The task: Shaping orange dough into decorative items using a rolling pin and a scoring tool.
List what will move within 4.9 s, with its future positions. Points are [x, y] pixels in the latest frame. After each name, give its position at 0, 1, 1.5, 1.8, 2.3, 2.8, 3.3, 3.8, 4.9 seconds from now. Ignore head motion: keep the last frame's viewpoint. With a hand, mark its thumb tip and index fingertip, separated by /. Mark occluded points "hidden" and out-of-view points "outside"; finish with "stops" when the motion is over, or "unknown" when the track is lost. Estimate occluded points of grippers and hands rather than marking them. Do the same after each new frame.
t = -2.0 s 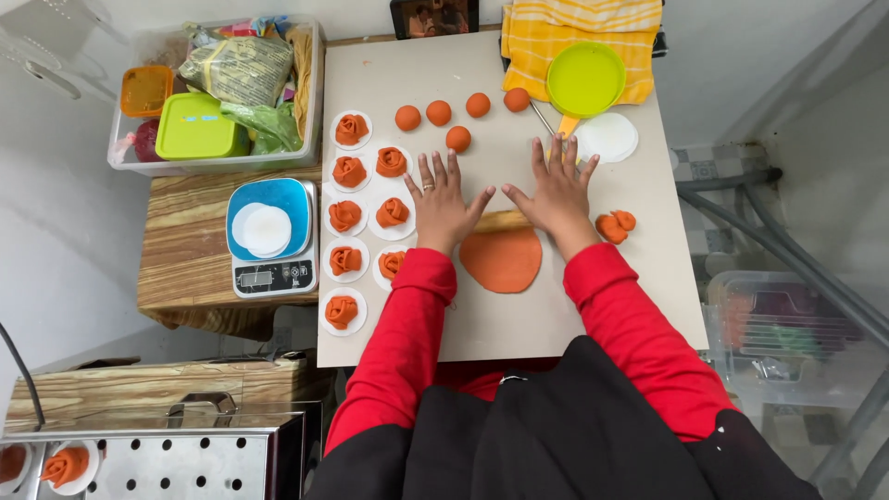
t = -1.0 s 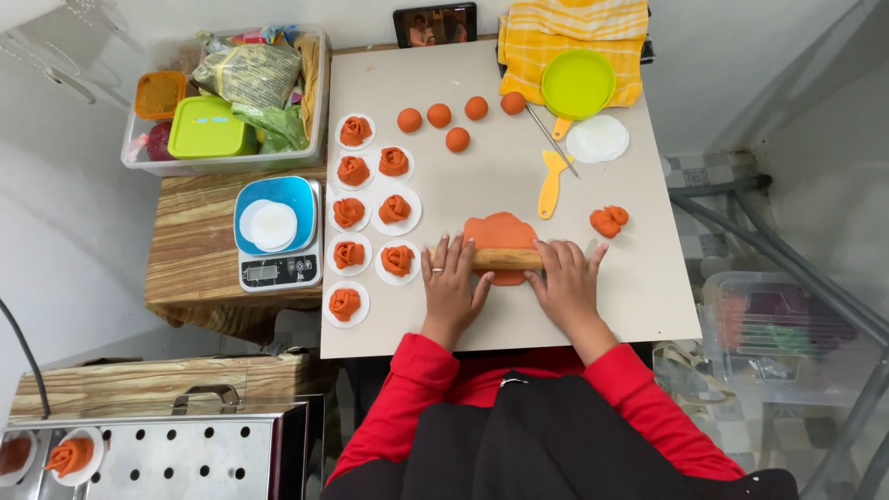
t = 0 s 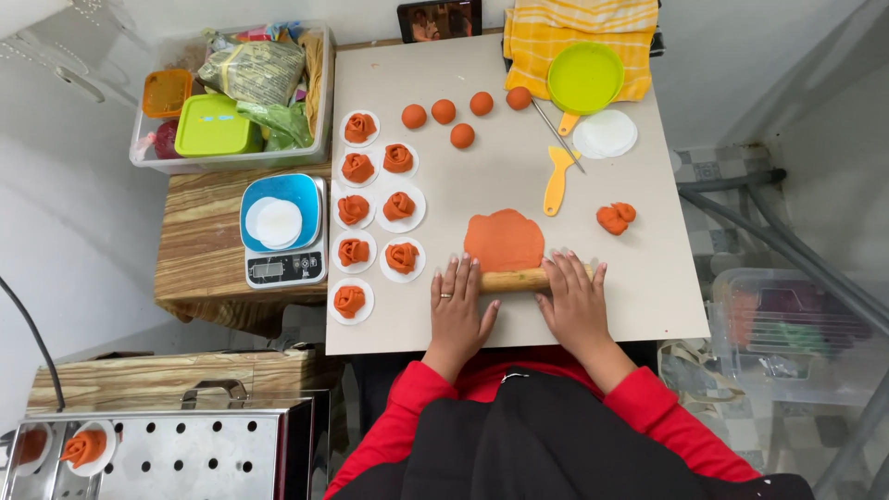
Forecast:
wooden rolling pin: [513, 281] [513, 248] [512, 259] [542, 255] [544, 246] [543, 224] [501, 188] [502, 171] [502, 171]
right hand: [540, 292]/[544, 260] [516, 266]/[538, 224] [501, 293]/[524, 245] [544, 251]/[569, 219] [558, 274]/[566, 245] [560, 259]/[574, 235] [527, 218]/[525, 189] [509, 219]/[511, 208] [515, 229]/[516, 210]

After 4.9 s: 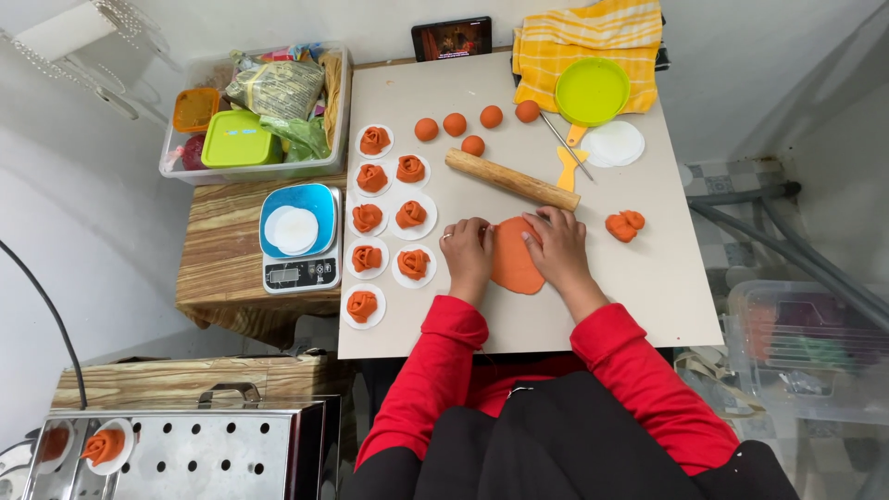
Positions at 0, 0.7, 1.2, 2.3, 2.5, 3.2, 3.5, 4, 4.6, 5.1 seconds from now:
flat orange dough sheet: [514, 256] [517, 256] [518, 261] [526, 309] [522, 297] [504, 268] stops
left hand: [489, 229]/[485, 229] [496, 229]/[494, 228] [510, 237]/[504, 217] [515, 295]/[516, 288] [484, 269]/[485, 262] [477, 281]/[465, 264] [479, 292]/[473, 285] [482, 274]/[463, 253] [474, 250]/[470, 251] [474, 251]/[474, 247]
right hand: [524, 236]/[525, 217] [524, 231]/[524, 218] [520, 228]/[524, 228] [533, 299]/[528, 292] [555, 268]/[550, 267] [541, 262]/[544, 251] [541, 260]/[543, 250] [542, 262]/[544, 252] [540, 261]/[543, 250] [580, 190]/[586, 192]

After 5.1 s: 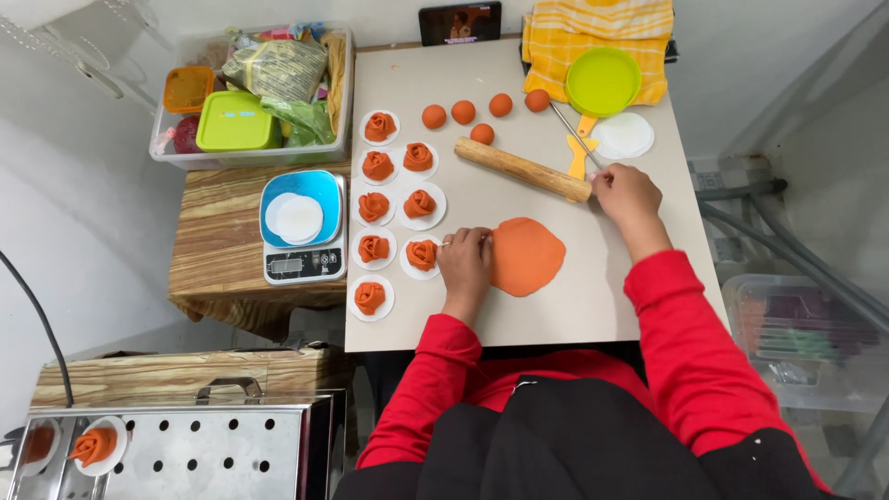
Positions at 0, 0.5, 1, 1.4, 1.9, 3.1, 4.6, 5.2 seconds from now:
yellow plastic scraper: [578, 160] [575, 154] [584, 165] [589, 159] [551, 203] [488, 223] [621, 262] [619, 261]
thin metal skewer: [576, 136] [571, 128] [575, 116] [529, 159] [502, 151] hidden hidden hidden
left hand: [487, 239]/[487, 235] [486, 236]/[486, 234] [481, 236]/[482, 228] [480, 240]/[484, 221] [481, 237]/[481, 234] [478, 237]/[477, 239] [512, 255]/[512, 254] [498, 256]/[489, 255]
right hand: [595, 178]/[600, 181] [563, 175]/[599, 173] [574, 178]/[590, 174] [595, 165]/[601, 149] [545, 198]/[551, 199] [477, 230]/[483, 220] [638, 255]/[643, 241] [637, 255]/[643, 242]

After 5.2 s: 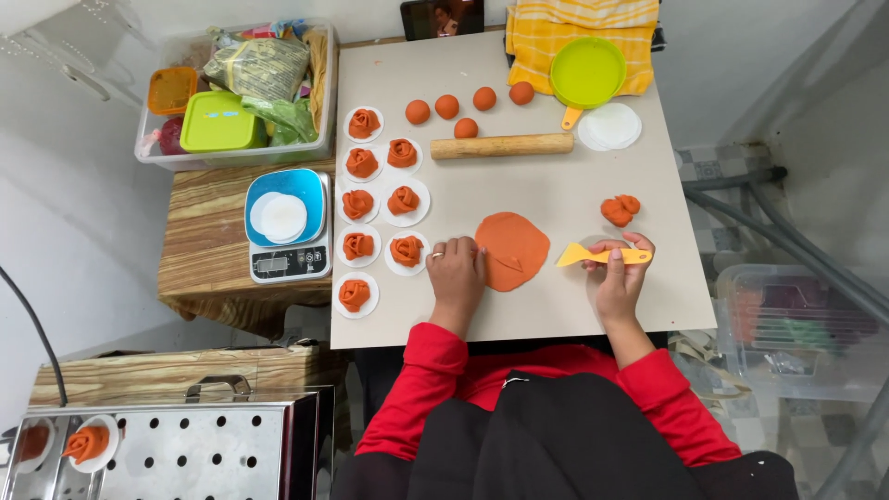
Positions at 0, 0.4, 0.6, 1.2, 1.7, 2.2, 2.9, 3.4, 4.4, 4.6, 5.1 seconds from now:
left hand: [482, 253]/[473, 252] [475, 252]/[469, 251] [475, 252]/[469, 254] [476, 249]/[469, 238] [501, 261]/[479, 236] [506, 265]/[486, 233] [485, 258]/[489, 257] [486, 265]/[487, 261] [480, 260]/[481, 250] [478, 255]/[479, 244] [477, 250]/[484, 236]

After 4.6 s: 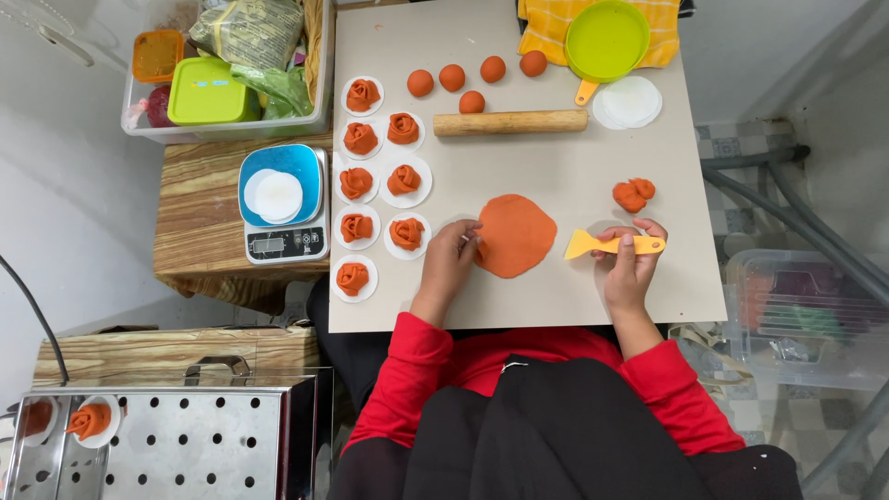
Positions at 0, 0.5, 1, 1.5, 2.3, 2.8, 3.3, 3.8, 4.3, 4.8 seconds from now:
yellow plastic scraper: [614, 244] [614, 244] [613, 244] [616, 236] [572, 191] [574, 183] stops
left hand: [478, 239]/[479, 227] [477, 234]/[484, 219] [476, 234]/[480, 218] [480, 247]/[479, 230] [490, 267]/[480, 244] [460, 257]/[452, 237] [461, 256]/[453, 237] [454, 249]/[460, 239] [460, 253]/[460, 248] [466, 256]/[470, 252]
right hand: [631, 235]/[637, 223] [632, 234]/[638, 222] [632, 233]/[638, 219] [639, 234]/[641, 221] [544, 232]/[552, 207] [476, 226]/[474, 219] [470, 228]/[473, 228] [464, 232]/[459, 239] [463, 233]/[465, 237] [466, 236]/[466, 233]

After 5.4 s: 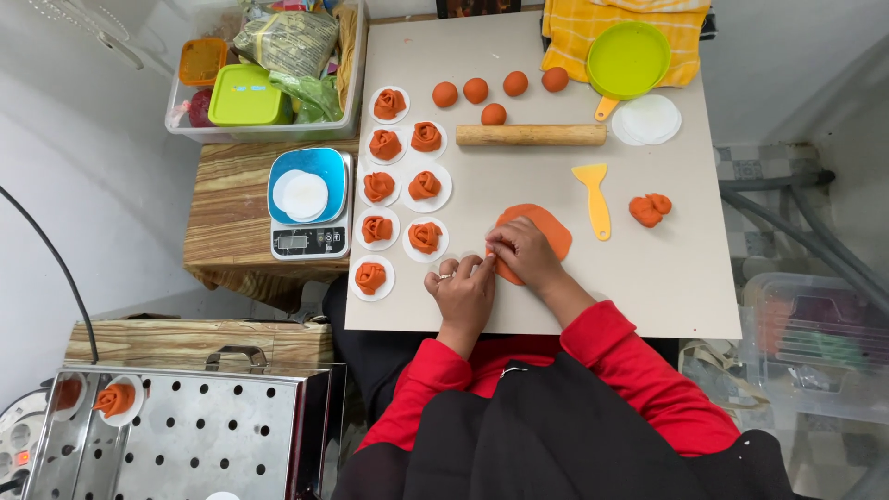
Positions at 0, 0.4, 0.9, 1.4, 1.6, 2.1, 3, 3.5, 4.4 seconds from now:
wooden rolling pin: [531, 135] [531, 135] [531, 135] [531, 135] [531, 135] [526, 136] [545, 258] [545, 244] [546, 255]
left hand: [485, 267]/[492, 261] [485, 268]/[489, 261] [494, 272]/[491, 261] [501, 276]/[490, 261] [505, 286]/[490, 260] [506, 284]/[494, 261] [502, 284]/[495, 271] [500, 285]/[493, 269] [474, 294]/[478, 283]
right hand: [489, 243]/[489, 243] [489, 241]/[490, 239] [487, 240]/[489, 234] [489, 236]/[489, 231] [508, 202]/[509, 197] [541, 153]/[545, 129] [500, 239]/[508, 232] [487, 198]/[490, 166] [469, 232]/[480, 194]

